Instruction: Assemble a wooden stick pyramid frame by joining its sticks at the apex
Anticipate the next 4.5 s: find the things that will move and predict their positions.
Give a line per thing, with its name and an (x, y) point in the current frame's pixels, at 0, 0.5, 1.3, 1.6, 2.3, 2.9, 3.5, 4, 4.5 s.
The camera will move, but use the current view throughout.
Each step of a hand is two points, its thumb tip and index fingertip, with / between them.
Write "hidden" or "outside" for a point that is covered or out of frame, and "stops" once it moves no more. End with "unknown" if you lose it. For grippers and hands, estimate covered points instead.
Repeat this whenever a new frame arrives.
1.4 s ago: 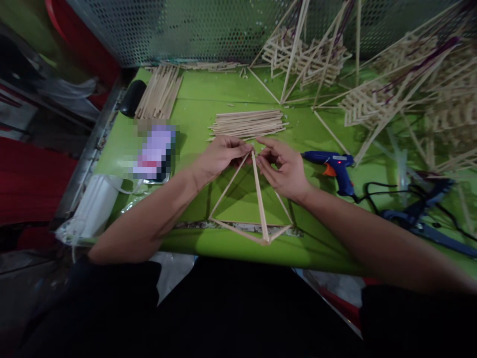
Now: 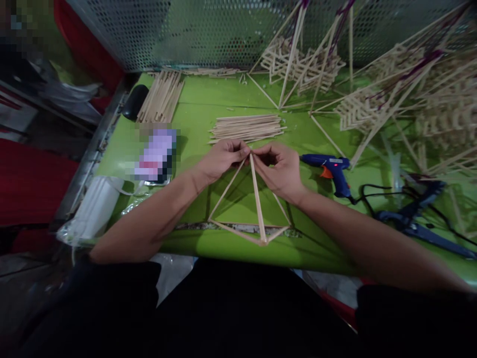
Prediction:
left hand: (259, 152)/(247, 158) (260, 149)/(246, 159) (256, 162)/(252, 159) (254, 160)/(248, 164) (257, 155)/(252, 158) (260, 150)/(250, 154) (260, 146)/(251, 155) (257, 147)/(250, 154) (253, 148)/(249, 153)
right hand: (245, 157)/(251, 158) (244, 156)/(252, 160) (251, 156)/(251, 157) (251, 155)/(251, 158) (251, 153)/(253, 156) (257, 146)/(256, 146) (251, 146)/(253, 149) (257, 146)/(259, 149) (254, 144)/(262, 149)

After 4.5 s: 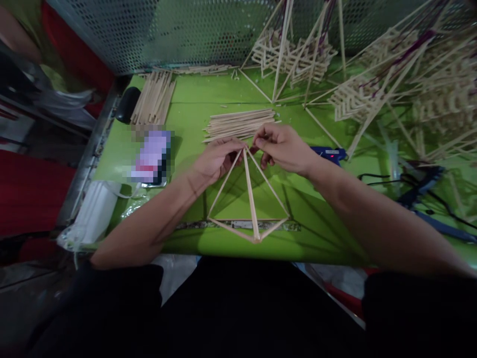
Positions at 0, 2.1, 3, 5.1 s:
right hand: (248, 140)/(256, 144) (324, 152)/(326, 146) (307, 154)/(292, 142) unknown

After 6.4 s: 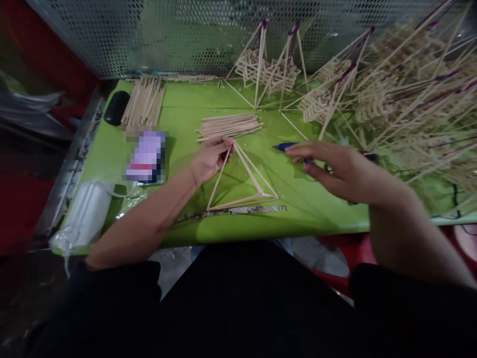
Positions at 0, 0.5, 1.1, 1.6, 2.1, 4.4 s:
wooden stick pyramid frame: (243, 183) (240, 184) (239, 123) (213, 118) (217, 105) hidden
left hand: (234, 142)/(232, 145) (232, 141)/(231, 145) (226, 130)/(232, 129) (242, 145)/(243, 147) (241, 142)/(240, 142) (248, 175)/(256, 151)
right hand: (303, 170)/(284, 156) (265, 200)/(263, 197) (281, 132)/(285, 131) (246, 125)/(255, 126) (249, 113)/(259, 125) unknown

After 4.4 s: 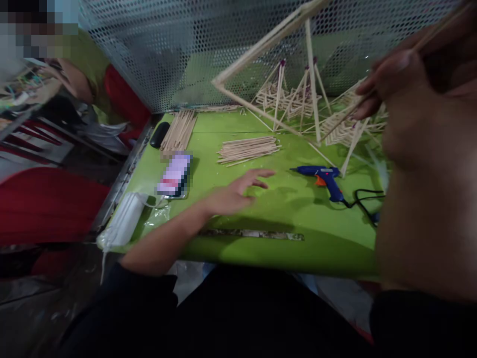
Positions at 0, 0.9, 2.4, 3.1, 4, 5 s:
wooden stick pyramid frame: hidden (234, 130) (178, 105) (228, 152) (242, 176) (225, 158)
left hand: (261, 197)/(270, 174) (234, 158)/(249, 154) (202, 138)/(218, 124) (230, 174)/(252, 167) (242, 192)/(268, 191) (226, 179)/(246, 167)

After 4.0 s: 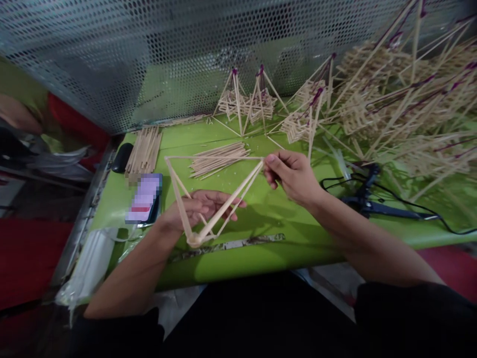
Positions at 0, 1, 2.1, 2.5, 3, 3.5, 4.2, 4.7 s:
wooden stick pyramid frame: (209, 194) (191, 177) (167, 152) (171, 152) (177, 150) (181, 155) (181, 160) (171, 156)
left hand: (211, 210)/(239, 202) (196, 198)/(215, 181) (177, 175)/(195, 167) (181, 184)/(199, 169) (180, 180)/(198, 169) (193, 197)/(212, 177) (205, 208)/(221, 180) (197, 199)/(211, 172)
right hand: (265, 156)/(270, 173) (291, 154)/(294, 155) (275, 171)/(275, 150) (272, 175)/(271, 159) (265, 171)/(270, 166) (272, 184)/(270, 165) (246, 195)/(232, 185) (265, 165)/(263, 164)

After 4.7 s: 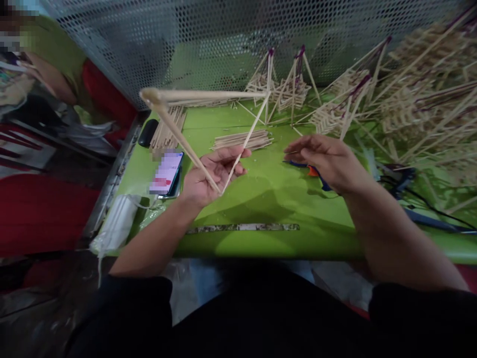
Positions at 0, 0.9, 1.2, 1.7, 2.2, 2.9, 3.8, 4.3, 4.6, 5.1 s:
wooden stick pyramid frame: (205, 127) (182, 111) (178, 110) (176, 112) (174, 115) (179, 116) (195, 109) (199, 106) stops
left hand: (224, 175)/(240, 149) (207, 151)/(219, 135) (204, 148)/(218, 134) (201, 150)/(213, 130) (199, 150)/(212, 134) (199, 148)/(213, 136) (208, 151)/(223, 137) (212, 151)/(225, 140) stops
right hand: (294, 150)/(291, 150) (293, 156)/(297, 127) (300, 160)/(306, 139) (321, 164)/(338, 158) (320, 167)/(311, 133) (299, 167)/(331, 167) (280, 184)/(280, 178) (281, 180)/(286, 185) (287, 174)/(294, 189) (278, 185)/(279, 170)

